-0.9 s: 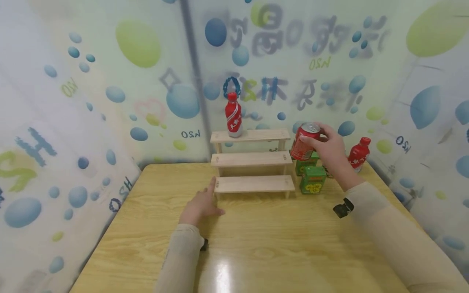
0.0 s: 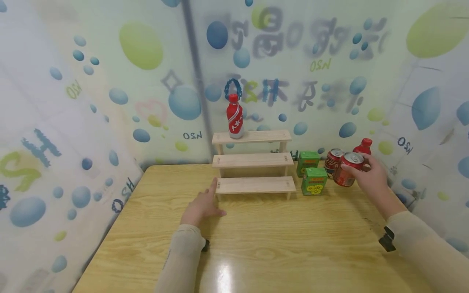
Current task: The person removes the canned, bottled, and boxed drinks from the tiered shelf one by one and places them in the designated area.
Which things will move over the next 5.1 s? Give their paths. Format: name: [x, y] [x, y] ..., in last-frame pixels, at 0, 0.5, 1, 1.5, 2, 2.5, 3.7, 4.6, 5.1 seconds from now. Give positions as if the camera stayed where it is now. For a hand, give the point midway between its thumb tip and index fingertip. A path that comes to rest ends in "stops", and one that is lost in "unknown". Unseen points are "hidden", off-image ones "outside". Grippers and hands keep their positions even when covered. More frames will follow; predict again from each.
red drink can: [348, 169] [345, 180] [345, 183] [343, 183] [343, 184] [343, 183] [348, 178] stops
right hand: [347, 158] [344, 169] [343, 173] [343, 173] [343, 173] [343, 169] [295, 114] [243, 105] [229, 105]

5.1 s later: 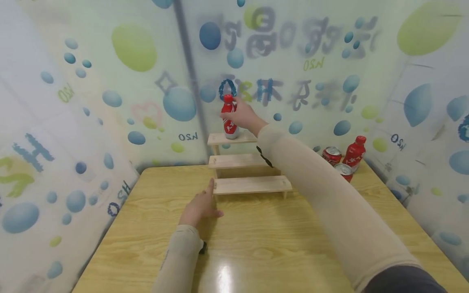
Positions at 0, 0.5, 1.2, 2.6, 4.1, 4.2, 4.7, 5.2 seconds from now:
red and white drink bottle: [230, 117] [230, 117] [231, 118] [257, 101] [366, 128] [369, 132] [375, 153] [369, 168]
right hand: [224, 105] [223, 108] [224, 110] [251, 91] [366, 115] [371, 119] [377, 141] [372, 158]

